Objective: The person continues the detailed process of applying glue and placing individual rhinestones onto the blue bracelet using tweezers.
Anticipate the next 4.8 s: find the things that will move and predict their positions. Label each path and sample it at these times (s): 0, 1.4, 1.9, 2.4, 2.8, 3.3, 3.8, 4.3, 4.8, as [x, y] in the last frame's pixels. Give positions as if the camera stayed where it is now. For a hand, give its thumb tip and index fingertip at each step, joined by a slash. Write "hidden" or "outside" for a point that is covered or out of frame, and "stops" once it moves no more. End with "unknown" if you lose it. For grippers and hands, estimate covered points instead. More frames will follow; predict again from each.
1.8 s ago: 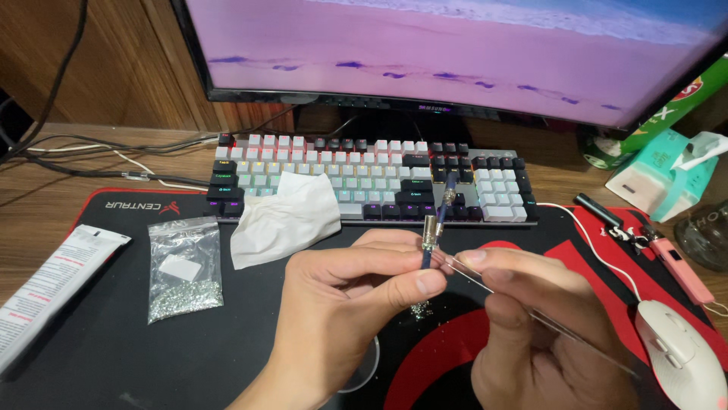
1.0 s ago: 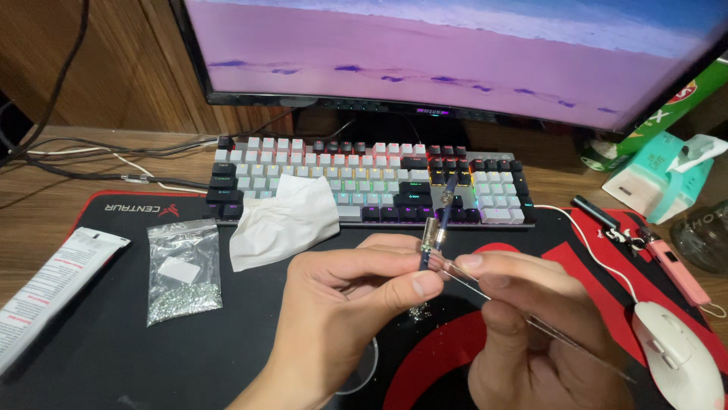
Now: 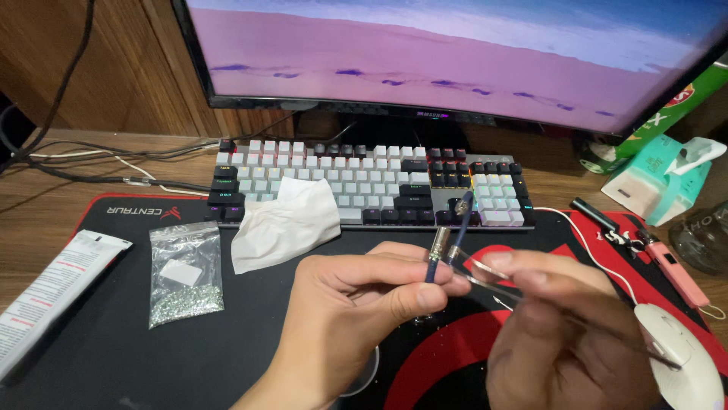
blue cord bracelet with metal clasp: [449, 241] [473, 278] [464, 277] [463, 278] [463, 278] [460, 271] [466, 266] [465, 265] [458, 256]
metal tweezers: [569, 317] [560, 322] [548, 312] [545, 309] [545, 310] [560, 311] [572, 344] [573, 347] [574, 340]
left hand: [447, 299]/[449, 275] [432, 337]/[425, 326] [430, 326]/[424, 329] [437, 328]/[428, 325] [442, 328]/[431, 330] [449, 325]/[447, 309] [458, 325]/[464, 303] [461, 324]/[467, 303] [459, 315]/[458, 300]
right hand: [548, 293]/[536, 282] [546, 333]/[503, 313] [536, 323]/[499, 311] [533, 311]/[492, 309] [536, 319]/[494, 312] [555, 306]/[512, 305] [550, 323]/[509, 302] [543, 325]/[502, 304] [549, 310]/[516, 301]

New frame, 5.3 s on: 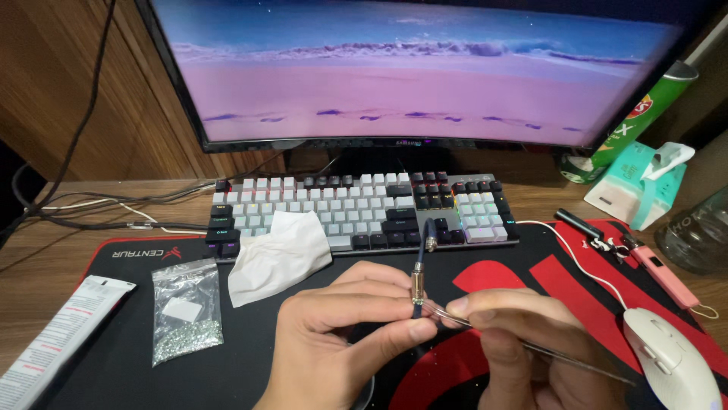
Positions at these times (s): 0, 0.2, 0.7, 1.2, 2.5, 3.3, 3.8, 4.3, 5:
blue cord bracelet with metal clasp: [420, 273] [418, 273] [417, 272] [417, 271] [433, 289] [436, 297] [434, 296] [432, 299] [435, 330]
metal tweezers: [529, 345] [530, 345] [528, 342] [527, 342] [528, 354] [501, 359] [501, 361] [499, 354] [496, 342]
left hand: [431, 329]/[427, 317] [433, 328]/[428, 316] [431, 327]/[427, 315] [429, 326]/[426, 313] [416, 316]/[432, 326] [422, 326]/[430, 328] [425, 325]/[429, 331] [424, 325]/[420, 340] [430, 346]/[420, 349]
right hand: [502, 316]/[475, 316] [501, 315]/[471, 315] [503, 311]/[476, 315] [501, 314]/[473, 318] [511, 319]/[466, 316] [495, 372]/[468, 337] [492, 364]/[470, 333] [614, 396]/[558, 354] [449, 322]/[437, 305]

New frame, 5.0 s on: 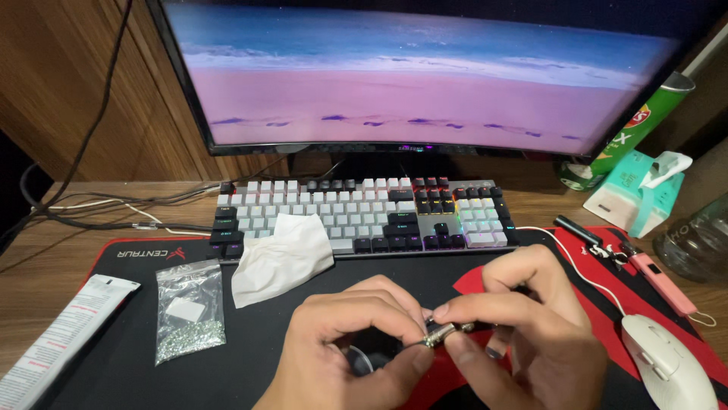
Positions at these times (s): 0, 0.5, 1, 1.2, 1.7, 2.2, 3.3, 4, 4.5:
blue cord bracelet with metal clasp: [439, 333] [438, 325] [439, 330] [438, 332] [440, 334] [436, 333] [440, 319] [445, 316] [441, 312]
metal tweezers: [498, 345] [504, 346] [508, 351] [508, 353] [509, 355] [502, 358] [514, 341] [518, 324] [507, 319]
left hand: [434, 348]/[425, 351] [429, 330]/[421, 323] [430, 335]/[422, 330] [430, 336]/[423, 332] [431, 338]/[424, 335] [424, 333]/[421, 337] [435, 328]/[419, 315] [407, 319]/[418, 312] [420, 328]/[415, 325]
right hand: [452, 325]/[440, 308] [450, 318]/[444, 306] [451, 324]/[442, 309] [452, 327]/[444, 310] [455, 332]/[447, 311] [444, 333]/[442, 313] [453, 313]/[452, 304] [466, 313]/[456, 292] [462, 306]/[452, 289]

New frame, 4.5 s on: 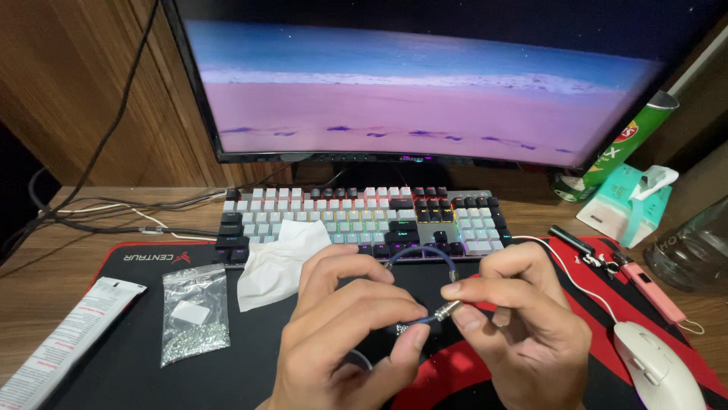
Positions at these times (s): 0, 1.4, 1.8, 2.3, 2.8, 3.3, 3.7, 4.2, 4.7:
blue cord bracelet with metal clasp: [441, 307] [422, 269] [380, 227] [369, 213] [378, 227] [343, 212] [366, 221] [382, 221] [384, 225]
metal tweezers: [503, 315] [497, 285] [518, 256] [507, 278] [466, 329] [484, 350] [511, 342] [484, 371] [478, 382]
left hand: [423, 320]/[417, 318] [406, 293]/[406, 285] [380, 268]/[377, 265] [352, 246]/[361, 242] [348, 241]/[357, 234] [346, 244]/[353, 239] [373, 257]/[373, 245] [370, 257]/[372, 250] [373, 260]/[375, 252]
right hand: [460, 304]/[451, 288] [460, 281]/[452, 247] [508, 252]/[473, 233] [511, 268]/[482, 241] [459, 336]/[445, 331] [468, 353]/[461, 355] [493, 346]/[483, 341] [468, 375]/[489, 401] [466, 386]/[456, 376]

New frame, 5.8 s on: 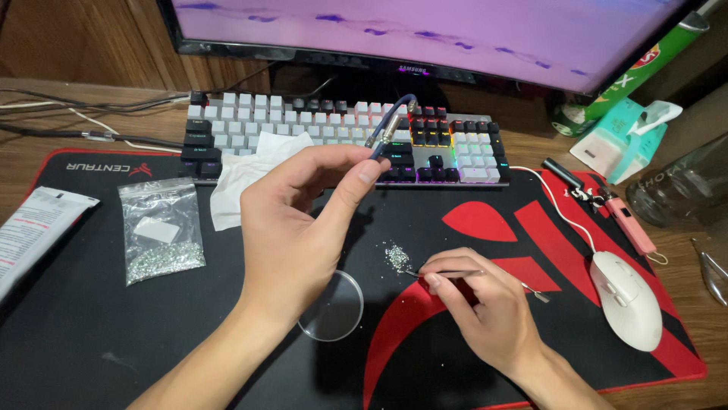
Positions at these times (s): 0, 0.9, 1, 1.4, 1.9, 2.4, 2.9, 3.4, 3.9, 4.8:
blue cord bracelet with metal clasp: [388, 128] [387, 125] [387, 125] [387, 126] [387, 126] [388, 124] [386, 126] [390, 127] [409, 154] [329, 100]
metal tweezers: [447, 273] [444, 276] [444, 276] [444, 278] [447, 282] [445, 285] [445, 288] [459, 281] [489, 216] [352, 278]
left hand: [373, 166]/[376, 161] [374, 165]/[375, 160] [374, 167]/[375, 160] [372, 167]/[373, 160] [373, 165]/[376, 160] [375, 164]/[374, 161] [373, 164]/[374, 159] [372, 165]/[376, 158] [387, 183]/[393, 176] [307, 121]/[317, 122]
right hand: [434, 275]/[428, 282] [430, 279]/[426, 280] [431, 280]/[426, 277] [430, 281]/[424, 282] [435, 287]/[427, 285] [433, 290]/[422, 285] [431, 292]/[421, 286] [443, 281]/[433, 285] [464, 200]/[452, 196] [341, 280]/[336, 281]

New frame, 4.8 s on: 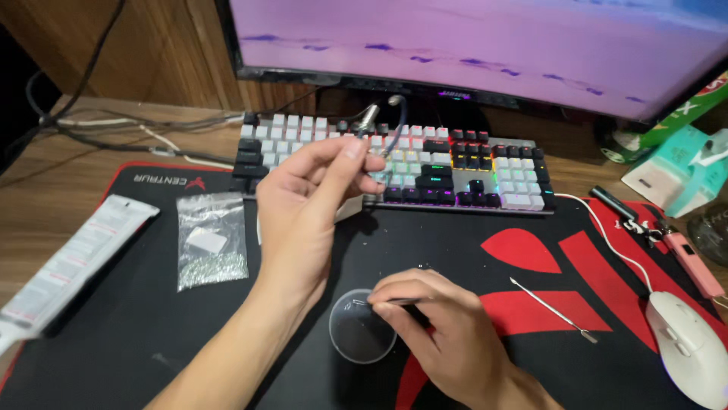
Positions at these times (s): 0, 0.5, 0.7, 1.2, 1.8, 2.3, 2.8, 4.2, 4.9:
blue cord bracelet with metal clasp: [381, 128] [391, 133] [393, 133] [394, 135] [425, 155] [497, 213] stops
metal tweezers: [392, 302] [382, 304] [380, 304] [383, 305] [533, 282] [571, 302] [559, 293] [559, 295] [558, 303]
left hand: [359, 147]/[367, 147] [368, 156]/[379, 154] [371, 156]/[379, 153] [374, 158]/[382, 153] [402, 179]/[412, 180] [465, 242]/[471, 237] [463, 243]/[470, 241] [464, 247]/[469, 246] [464, 248]/[472, 247]
right hand: [381, 304]/[376, 304] [370, 308]/[366, 308] [368, 309]/[365, 309] [369, 310]/[366, 309] [512, 267]/[502, 263] [538, 272]/[527, 264] [529, 263]/[520, 263] [527, 265]/[521, 263] [524, 272]/[519, 266]

